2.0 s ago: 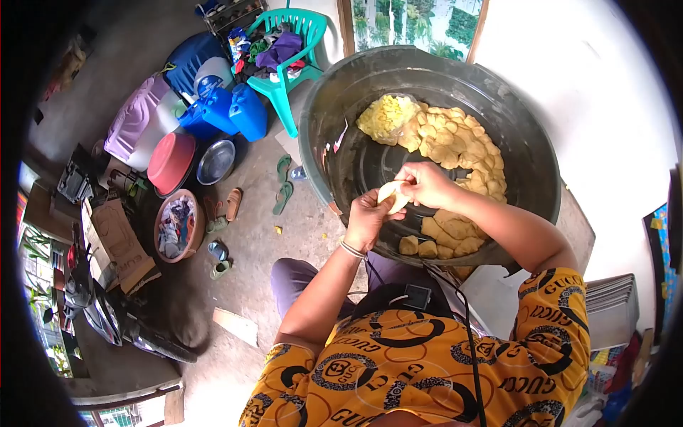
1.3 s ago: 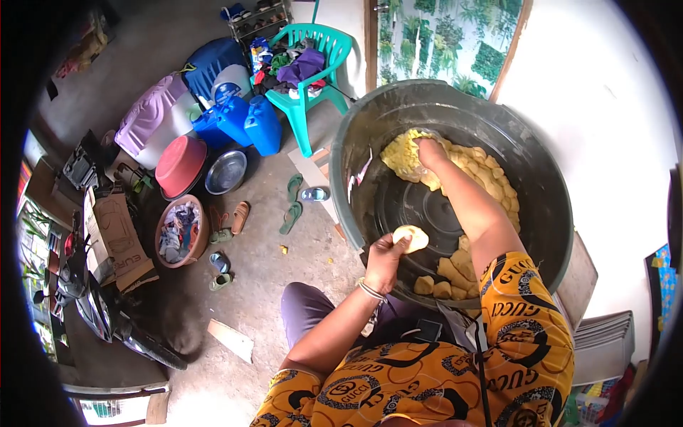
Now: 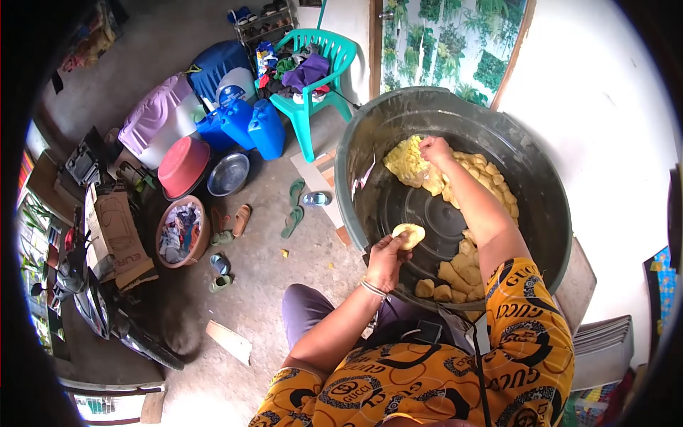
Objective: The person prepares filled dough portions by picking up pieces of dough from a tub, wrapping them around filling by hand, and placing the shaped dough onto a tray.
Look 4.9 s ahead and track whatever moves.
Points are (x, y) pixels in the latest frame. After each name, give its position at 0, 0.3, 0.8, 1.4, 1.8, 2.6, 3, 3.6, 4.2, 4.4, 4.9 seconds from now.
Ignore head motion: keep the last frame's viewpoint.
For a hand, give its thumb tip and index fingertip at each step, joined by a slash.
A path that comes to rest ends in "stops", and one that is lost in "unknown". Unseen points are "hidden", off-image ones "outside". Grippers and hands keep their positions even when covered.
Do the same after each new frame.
yellow dough piece: (409, 235) (407, 235) (423, 244) (422, 228) (422, 236) (420, 236) (418, 235) (424, 236) (432, 234) (505, 199) (554, 329)
left hand: (403, 235)/(407, 235) (399, 234)/(405, 233) (417, 240)/(425, 237) (403, 225)/(424, 226) (409, 231)/(420, 228) (409, 234)/(413, 223) (407, 233)/(410, 222) (410, 238)/(413, 225) (417, 240)/(416, 221) (411, 236)/(412, 221) (417, 236)/(424, 229)
right hand: (418, 147)/(418, 145) (419, 157)/(421, 157) (430, 245)/(430, 233) (432, 233)/(425, 215) (428, 238)/(416, 222) (428, 238)/(418, 228) (430, 241)/(423, 223) (429, 234)/(428, 226) (436, 223)/(434, 223) (516, 193)/(512, 187) (561, 320)/(561, 322)

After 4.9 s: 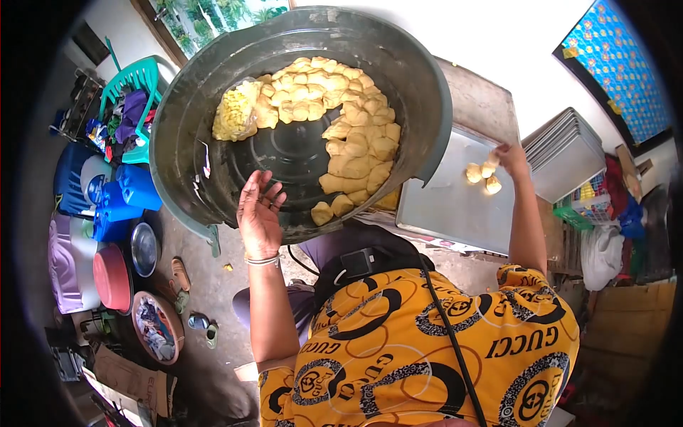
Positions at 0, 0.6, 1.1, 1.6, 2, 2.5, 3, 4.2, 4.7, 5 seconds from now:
yellow dough piece: hidden hidden hidden (275, 106) (283, 130) (272, 177) (278, 157) (294, 121) (326, 87) (291, 123)
small yellow dough piece: hidden hidden hidden hidden hidden hidden hidden hidden (249, 196) (260, 188)
left hand: (251, 186)/(259, 172) (249, 192)/(255, 182) (248, 194)/(255, 186) (247, 196)/(255, 189) (254, 190)/(262, 180) (265, 195)/(249, 177) (266, 198)/(252, 180) (253, 206)/(248, 186) (243, 205)/(240, 190) (255, 190)/(251, 180)
right hand: (493, 148)/(495, 149) (343, 69)/(352, 65) (264, 124)/(264, 113) (274, 103)/(270, 102) (284, 117)/(276, 124) (275, 165)/(268, 169) (288, 124)/(280, 129) (312, 86)/(304, 92) (326, 79)/(321, 81) (294, 106)/(285, 109)

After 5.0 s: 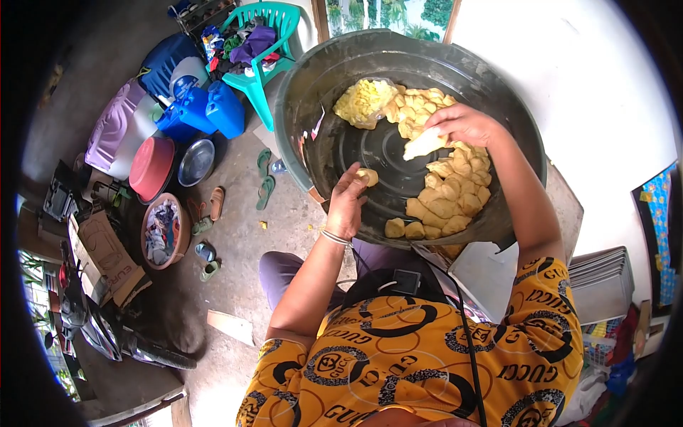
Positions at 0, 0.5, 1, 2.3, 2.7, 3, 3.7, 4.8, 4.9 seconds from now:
yellow dough piece: (426, 143) (374, 177) (374, 179) (363, 183) (361, 182) (358, 181) (388, 172) (374, 164) (379, 167)
left hand: (365, 177)/(360, 166) (370, 177)/(372, 171) (358, 173)/(366, 169) (352, 177)/(359, 174) (348, 176)/(354, 173) (344, 171)/(353, 166) (382, 169)/(388, 165) (369, 168)/(371, 158) (371, 167)/(377, 160)
right hand: (437, 131)/(427, 129) (378, 172)/(376, 169) (390, 185)/(379, 177) (376, 108)/(373, 102) (376, 107)/(368, 105) (374, 100)/(371, 95) (398, 171)/(389, 158) (387, 163)/(379, 152) (387, 162)/(381, 157)

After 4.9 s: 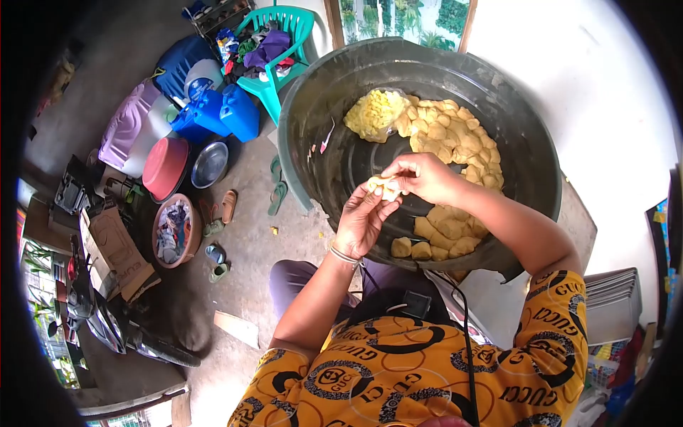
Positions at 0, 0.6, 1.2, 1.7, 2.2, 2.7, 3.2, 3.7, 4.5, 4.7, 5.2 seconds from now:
yellow dough piece: (385, 187) (386, 186) (386, 187) (388, 184) (384, 185) (457, 136) (542, 304) (534, 306) hidden hidden hidden
small yellow dough piece: hidden hidden hidden hidden hidden hidden hidden (369, 192) (369, 192) (369, 192) (375, 172)
left hand: (376, 188)/(383, 181) (366, 180)/(381, 180) (378, 186)/(383, 181) (357, 177)/(379, 180) (372, 190)/(379, 183) (376, 194)/(385, 186) (375, 195)/(380, 194) (367, 196)/(374, 197) (352, 192)/(359, 191) (335, 187)/(339, 182) (350, 188)/(354, 186)
right hand: (392, 184)/(387, 177) (391, 186)/(388, 180) (389, 176)/(386, 175) (389, 177)/(382, 173) (388, 177)/(381, 173) (468, 133)/(458, 120) (550, 298)/(552, 294) (585, 255)/(585, 248) (415, 148)/(422, 140) (394, 162)/(399, 148) (376, 186)/(371, 167)

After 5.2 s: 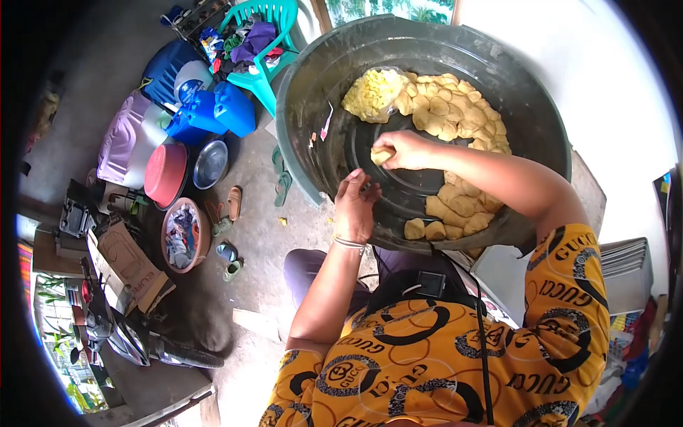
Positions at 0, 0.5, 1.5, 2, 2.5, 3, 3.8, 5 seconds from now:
small yellow dough piece: (381, 155) (370, 181) (406, 177) stops
left hand: (357, 175)/(361, 171) (371, 178)/(377, 176) (329, 275)/(356, 250) (250, 344)/(249, 349) (142, 280)/(168, 257) (66, 309)/(75, 288) (67, 293)/(72, 282) (80, 306)/(81, 296)
right hand: (383, 169)/(376, 150) (377, 189)/(377, 174) (416, 162)/(414, 149) (412, 185)/(403, 161) (402, 176)/(400, 170) (292, 189)/(300, 187) (199, 223)/(207, 222) (177, 260)/(178, 261)

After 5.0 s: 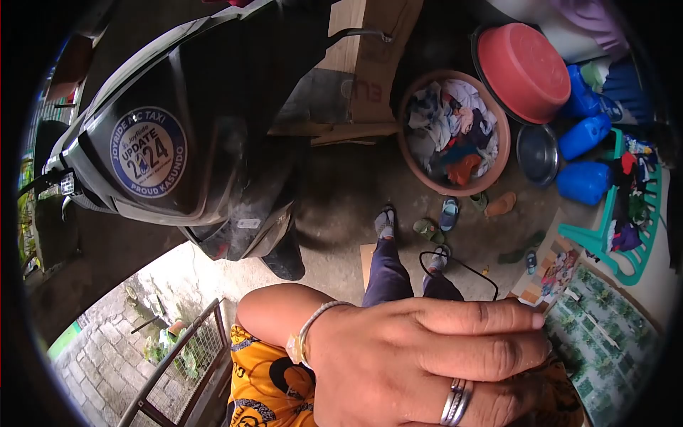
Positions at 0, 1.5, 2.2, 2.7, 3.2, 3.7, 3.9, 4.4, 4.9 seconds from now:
small yellow dough piece: (515, 412) (515, 412) (515, 412) (515, 412) (515, 409) (515, 407) (514, 415) outside outside
left hand: outside/(515, 402) (538, 414)/(528, 394) (546, 421)/(550, 419) (553, 426)/(556, 426) (552, 416)/(557, 411) (503, 415)/(506, 411) (509, 419)/(512, 417) outside outside
right hand: (495, 309)/(495, 313) (448, 382)/(447, 381) (405, 413)/(404, 413) outside (513, 409)/(515, 410) (509, 410)/(511, 409) (508, 420)/(510, 417) outside outside

